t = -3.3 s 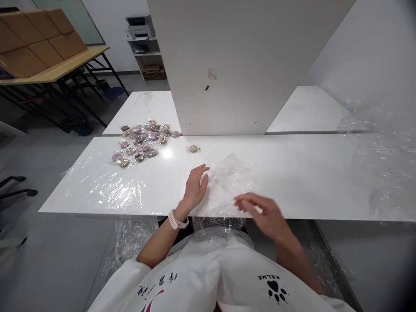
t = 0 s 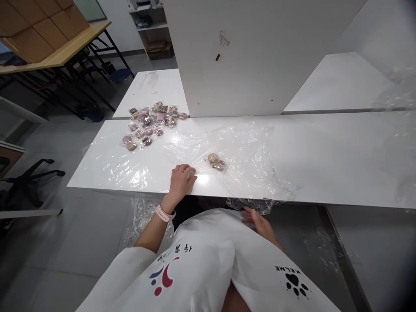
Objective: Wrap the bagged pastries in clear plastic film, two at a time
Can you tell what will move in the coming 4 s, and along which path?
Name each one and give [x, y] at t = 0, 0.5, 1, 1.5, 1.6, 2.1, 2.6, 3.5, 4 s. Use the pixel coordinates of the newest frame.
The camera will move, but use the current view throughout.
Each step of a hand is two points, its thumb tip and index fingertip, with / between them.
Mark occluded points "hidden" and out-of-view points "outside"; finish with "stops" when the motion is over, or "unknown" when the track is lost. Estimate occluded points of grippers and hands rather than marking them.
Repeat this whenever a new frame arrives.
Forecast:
clear plastic film sheet: [237, 163] [236, 165] [226, 160] [228, 157] [228, 158] [232, 156] [228, 160] [222, 159] [220, 159]
bagged tan pastry: [213, 159] [213, 159] [211, 175] [208, 171] [207, 176] [206, 171] [211, 166] [215, 160] [214, 156]
bagged brown pastry: [220, 166] [220, 166] [223, 177] [223, 172] [223, 175] [222, 174] [223, 168] [225, 161] [223, 160]
left hand: [194, 176]/[195, 172] [200, 195]/[203, 182] [213, 177]/[214, 181] [211, 166]/[210, 168] [211, 169]/[209, 170] [196, 159]/[197, 158] [207, 168]/[208, 167] [208, 156]/[208, 151] [209, 154]/[210, 149]
right hand: [251, 208]/[244, 212] [269, 204]/[273, 218] [272, 166]/[249, 162] [226, 167]/[225, 166] [228, 168]/[227, 168] [229, 168]/[228, 170] [231, 172]/[230, 174] [231, 157]/[231, 154] [229, 164]/[224, 156]

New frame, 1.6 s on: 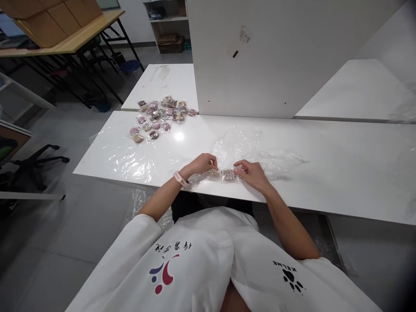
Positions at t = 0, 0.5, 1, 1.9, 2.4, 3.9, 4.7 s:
clear plastic film sheet: [237, 158] [241, 157] [236, 160] [230, 159] [228, 158] [243, 183] [318, 107]
bagged tan pastry: [213, 174] [213, 170] [217, 165] [222, 159] [221, 154] hidden hidden
bagged brown pastry: [228, 175] [227, 173] [229, 168] [231, 161] [229, 160] hidden hidden
left hand: [218, 168]/[216, 169] [204, 156]/[205, 156] [214, 166]/[214, 166] [215, 154]/[215, 150] [216, 153]/[218, 148] [241, 179]/[237, 176] [220, 176]/[223, 171]
right hand: [235, 168]/[234, 168] [236, 168]/[235, 170] [238, 173]/[236, 174] [238, 158]/[238, 154] [236, 164]/[232, 156] [252, 173]/[243, 163] [320, 111]/[317, 115]

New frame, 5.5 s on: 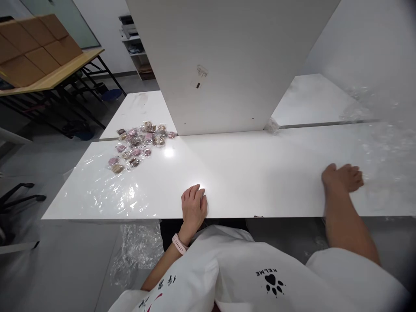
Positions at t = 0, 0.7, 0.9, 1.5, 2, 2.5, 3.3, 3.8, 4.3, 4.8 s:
clear plastic film sheet: hidden [199, 182] [197, 180] [229, 180] [228, 178] [231, 176] [225, 177] [229, 177] [227, 175] [226, 174]
left hand: [203, 197]/[205, 191] [181, 186]/[180, 178] [183, 186]/[173, 174] [143, 169]/[134, 160] [173, 169]/[168, 160] [192, 155]/[191, 151] [159, 162]/[156, 160] [220, 192]/[220, 183] [206, 210]/[206, 191] [197, 190]/[203, 189]
right hand: [330, 168]/[343, 165] [221, 199]/[217, 192] [222, 198]/[218, 194] [240, 194]/[237, 183] [216, 201]/[210, 193] [260, 181]/[261, 173] [225, 220]/[217, 209] [218, 217]/[214, 216] [209, 191]/[209, 192] [212, 201]/[207, 190]

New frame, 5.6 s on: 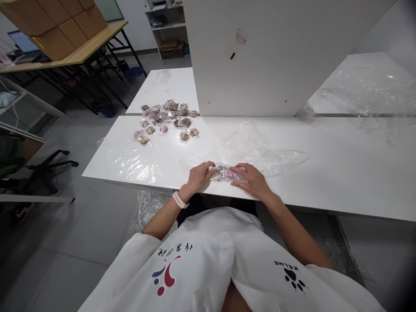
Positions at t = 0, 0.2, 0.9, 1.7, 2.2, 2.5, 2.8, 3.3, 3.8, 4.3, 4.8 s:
clear plastic film sheet: [244, 156] [243, 158] [245, 161] [249, 163] [225, 156] [223, 158] [231, 163] [237, 168] [233, 165] [238, 154] [338, 114]
left hand: [215, 170]/[214, 167] [219, 186]/[218, 176] [211, 179]/[212, 182] [235, 182]/[237, 168] [230, 182]/[233, 178] [222, 181]/[225, 175] [222, 181]/[231, 171] [226, 177]/[232, 170] [232, 160]/[229, 156] [234, 161]/[243, 154] [214, 177]/[215, 166]
right hand: [232, 180]/[230, 169] [235, 180]/[231, 173] [225, 177]/[221, 169] [262, 189]/[263, 191] [224, 174]/[217, 171] [227, 190]/[224, 169] [231, 185]/[227, 172] [236, 175]/[234, 169] [235, 173]/[233, 164] [238, 161]/[237, 149] [339, 116]/[349, 108]

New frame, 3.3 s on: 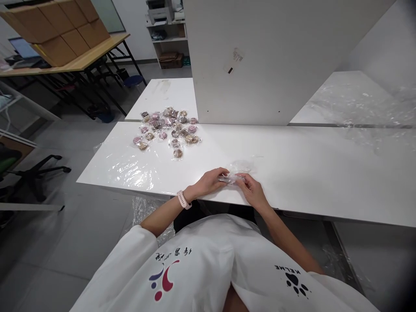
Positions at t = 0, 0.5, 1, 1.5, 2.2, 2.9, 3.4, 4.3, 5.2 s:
clear plastic film sheet: [235, 173] [232, 171] [236, 160] [327, 123] hidden hidden hidden hidden hidden
clear plastic film sheet: hidden hidden hidden hidden hidden [267, 189] [274, 174] [276, 202] [258, 171]
left hand: [225, 183]/[231, 175] [230, 166]/[228, 162] [233, 167]/[241, 160] [213, 183]/[214, 171] [213, 182]/[215, 168] [239, 180]/[237, 165] [205, 183]/[204, 173] [222, 178]/[222, 174] [194, 152]/[184, 138]
right hand: [235, 180]/[233, 175] [234, 178]/[232, 170] [236, 167]/[236, 155] [328, 125]/[337, 118] [340, 130]/[350, 127] [279, 183]/[264, 179] [316, 157]/[319, 154] [270, 189]/[265, 187] [257, 154]/[260, 143]

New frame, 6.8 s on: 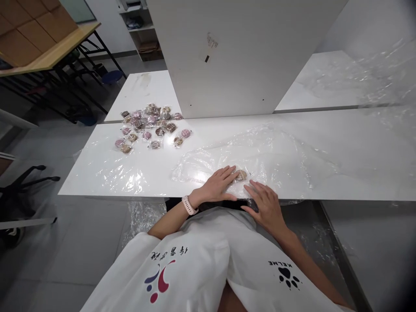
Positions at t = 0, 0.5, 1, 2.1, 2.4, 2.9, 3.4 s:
clear plastic film sheet: [254, 163] [248, 159] [228, 159] [237, 158] [241, 159] [246, 163] [242, 162]
pair of bagged brown pastries: [239, 175] [238, 176] [234, 175] [229, 171] [227, 169] [228, 167] [222, 168]
left hand: [239, 199]/[242, 174] [235, 183]/[239, 179] [224, 177]/[220, 161] [218, 175]/[219, 179] [210, 167]/[208, 163] [214, 160]/[211, 167] [190, 179]/[189, 180]
right hand: [246, 202]/[246, 188] [249, 171]/[244, 174] [264, 116]/[256, 118] [243, 168]/[240, 168] [240, 168]/[240, 161] [242, 162]/[247, 170] [228, 178]/[223, 169]

